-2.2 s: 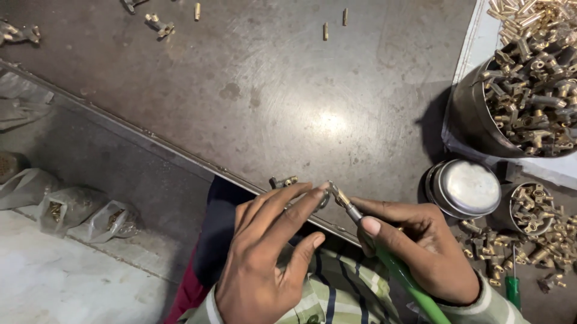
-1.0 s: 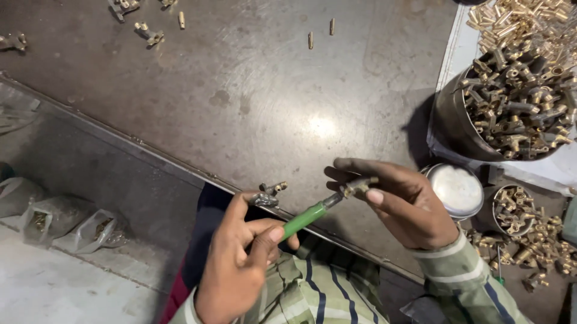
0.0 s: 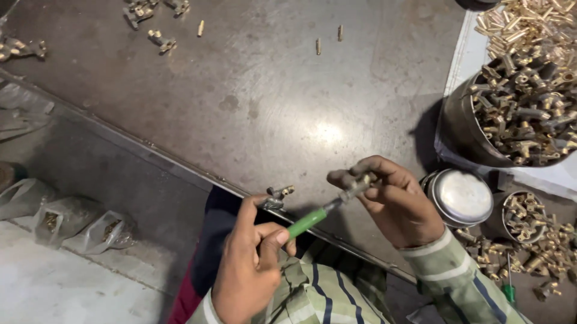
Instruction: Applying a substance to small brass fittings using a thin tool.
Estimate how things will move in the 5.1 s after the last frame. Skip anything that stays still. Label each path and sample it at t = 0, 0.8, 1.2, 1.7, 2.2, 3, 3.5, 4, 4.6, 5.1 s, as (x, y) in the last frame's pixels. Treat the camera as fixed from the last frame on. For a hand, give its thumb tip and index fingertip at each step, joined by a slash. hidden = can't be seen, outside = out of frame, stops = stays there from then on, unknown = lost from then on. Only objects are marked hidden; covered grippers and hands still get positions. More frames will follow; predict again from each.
green-handled thin tool: (305, 223) (318, 220) (321, 227) (310, 214) (323, 238) (318, 217) (298, 210) (287, 217) (300, 234) (352, 255)
brass valve fitting: (358, 186) (355, 181) (383, 163) (360, 185) (416, 166) (403, 172) (564, 94) outside hidden hidden
brass valve fitting: hidden hidden hidden hidden (426, 245) (426, 245) (426, 245) (426, 245) (427, 241) (398, 240)
left hand: (282, 233)/(276, 203) (302, 231)/(295, 204) (305, 231)/(301, 199) (299, 230)/(288, 202) (306, 238)/(305, 199) (308, 227)/(290, 181) (288, 225)/(269, 190) (275, 225)/(259, 201) (288, 245)/(271, 214) (335, 265)/(329, 222)
right hand: (372, 187)/(355, 175) (370, 179)/(360, 168) (390, 167)/(382, 155) (388, 178)/(367, 169) (435, 170)/(422, 155) (423, 174)/(418, 159) (573, 109)/outside outside (430, 237)/(443, 234) (401, 251)/(411, 230)

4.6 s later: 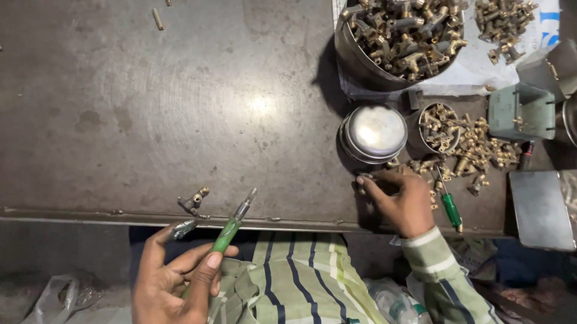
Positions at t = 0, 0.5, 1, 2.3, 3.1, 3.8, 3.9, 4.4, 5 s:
green-handled thin tool: (226, 235) (274, 241) (235, 268) (234, 268) (176, 290) (192, 272) (190, 278) (204, 276) (219, 280)
brass valve fitting: (193, 201) (193, 201) (193, 201) (193, 201) (193, 201) (247, 212) (247, 214) (251, 231) (260, 235)
brass valve fitting: (364, 186) (320, 204) (286, 214) (303, 189) (214, 214) (279, 198) stops
left hand: (214, 253)/(187, 227) (260, 258)/(237, 216) (224, 286)/(198, 249) (225, 283)/(196, 244) (177, 305)/(130, 286) (178, 299)/(157, 273) (183, 294)/(163, 264) (196, 291)/(178, 275) (210, 291)/(185, 264)
right hand: (365, 182)/(377, 174) (327, 214)/(330, 189) (301, 214)/(294, 198) (315, 187)/(310, 164) (239, 196)/(226, 177) (253, 210)/(241, 200) (253, 217)/(240, 207) (260, 231)/(247, 220) (273, 230)/(259, 223)

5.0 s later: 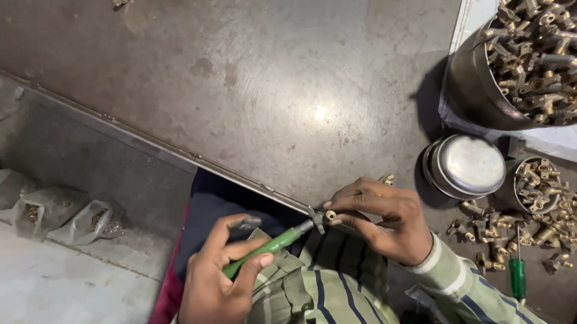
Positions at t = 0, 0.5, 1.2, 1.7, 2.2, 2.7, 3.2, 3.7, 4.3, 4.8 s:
green-handled thin tool: (275, 245) (272, 236) (317, 230) (306, 227) (295, 231) (307, 224) (303, 236) (294, 227) (301, 234) (355, 232)
brass valve fitting: (323, 218) (352, 161) stops
brass valve fitting: (387, 181) (387, 181) (359, 213) (348, 206) (411, 155) (372, 176) (415, 164) (409, 207) stops
brass valve fitting: hidden (424, 233) (424, 233) (424, 233) (424, 233) (424, 233) (424, 233) (424, 233) (425, 224) (391, 218)
left hand: (265, 252)/(248, 219) (261, 248)/(257, 231) (293, 250)/(297, 226) (280, 244)/(286, 223) (283, 244)/(266, 203) (285, 239)/(280, 219) (286, 247)/(279, 204) (277, 242)/(276, 223) (284, 242)/(268, 208) (321, 250)/(336, 217)
right hand: (341, 216)/(332, 204) (386, 175)/(375, 154) (365, 214)/(355, 198) (366, 198)/(356, 187) (424, 160)/(420, 146) (386, 180)/(382, 166) (421, 177)/(417, 153) (441, 206)/(441, 188) (439, 225)/(433, 214) (401, 213)/(390, 209)

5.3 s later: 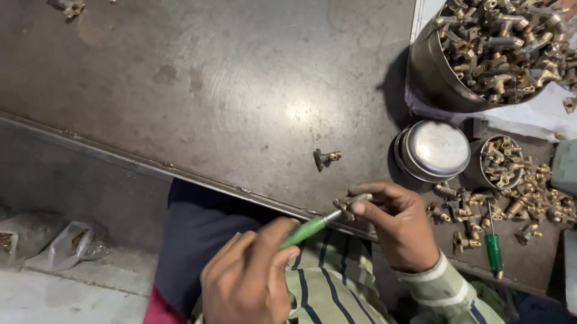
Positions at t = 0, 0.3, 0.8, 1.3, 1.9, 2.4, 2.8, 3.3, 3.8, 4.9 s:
green-handled thin tool: (303, 232) (305, 250) (271, 232) (284, 221) (278, 236) (269, 234) (276, 233) (293, 236) (282, 229) (363, 168)
brass valve fitting: (325, 158) (325, 158) (325, 158) (326, 198) (329, 207) (351, 191) (352, 197) (338, 216) (402, 213) (379, 207)
brass valve fitting: (352, 204) (380, 202) (385, 220) (390, 236) stops
left hand: (287, 248)/(284, 217) (283, 256)/(279, 214) (265, 239)/(244, 203) (251, 247)/(258, 216) (263, 243)/(253, 212) (262, 246)/(238, 213) (256, 243)/(246, 227) (271, 236)/(270, 232) (273, 240)/(256, 208) (335, 212)/(325, 161)
right hand: (359, 210)/(356, 196) (382, 203)/(376, 190) (355, 183)/(350, 154) (335, 204)/(325, 187) (342, 209)/(333, 196) (361, 197)/(354, 183) (360, 204)/(354, 189) (350, 216)/(343, 205) (407, 218)/(405, 202) (457, 203)/(488, 180)

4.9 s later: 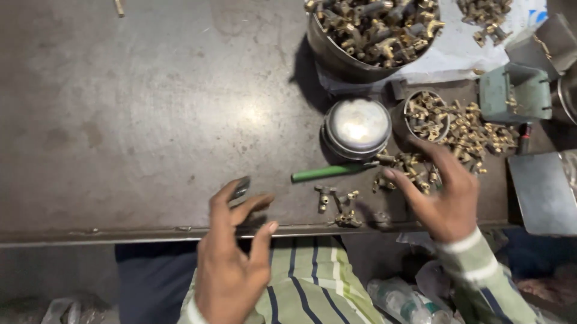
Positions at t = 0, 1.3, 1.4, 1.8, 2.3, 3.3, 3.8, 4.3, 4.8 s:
small steel bowl of dark grease: (358, 128) (343, 157) (351, 152) (347, 147) (349, 144) (329, 138) (304, 156) (293, 185) (263, 234)
left hand: (271, 224)/(241, 180) (302, 244)/(312, 170) (284, 247)/(318, 182) (308, 264)/(312, 185) (320, 292)/(305, 186) (237, 252)/(260, 193) (261, 286)/(270, 182) (195, 264)/(211, 205) (161, 270)/(147, 208)
right hand: (389, 172)/(409, 141) (402, 128)/(350, 116) (407, 126)/(357, 112) (401, 123)/(359, 110) (403, 119)/(358, 104) (379, 111)/(331, 100) (356, 113)/(304, 110) (319, 139)/(274, 125) (261, 249)/(232, 189)

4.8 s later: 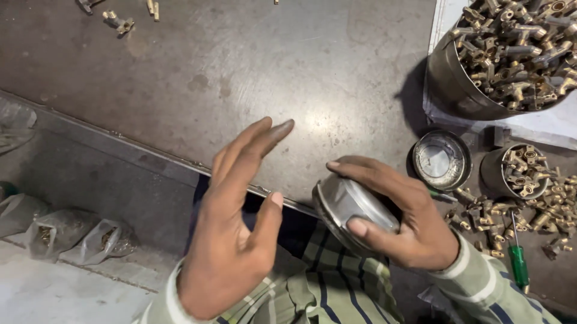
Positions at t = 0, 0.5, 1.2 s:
small steel bowl of dark grease: (356, 214) (403, 162) (444, 150)
left hand: (275, 206)/(294, 149) (286, 245)/(333, 201) (274, 223)/(241, 170)
right hand: (355, 225)/(338, 165) (463, 130)/(411, 117) (416, 158)/(456, 128)

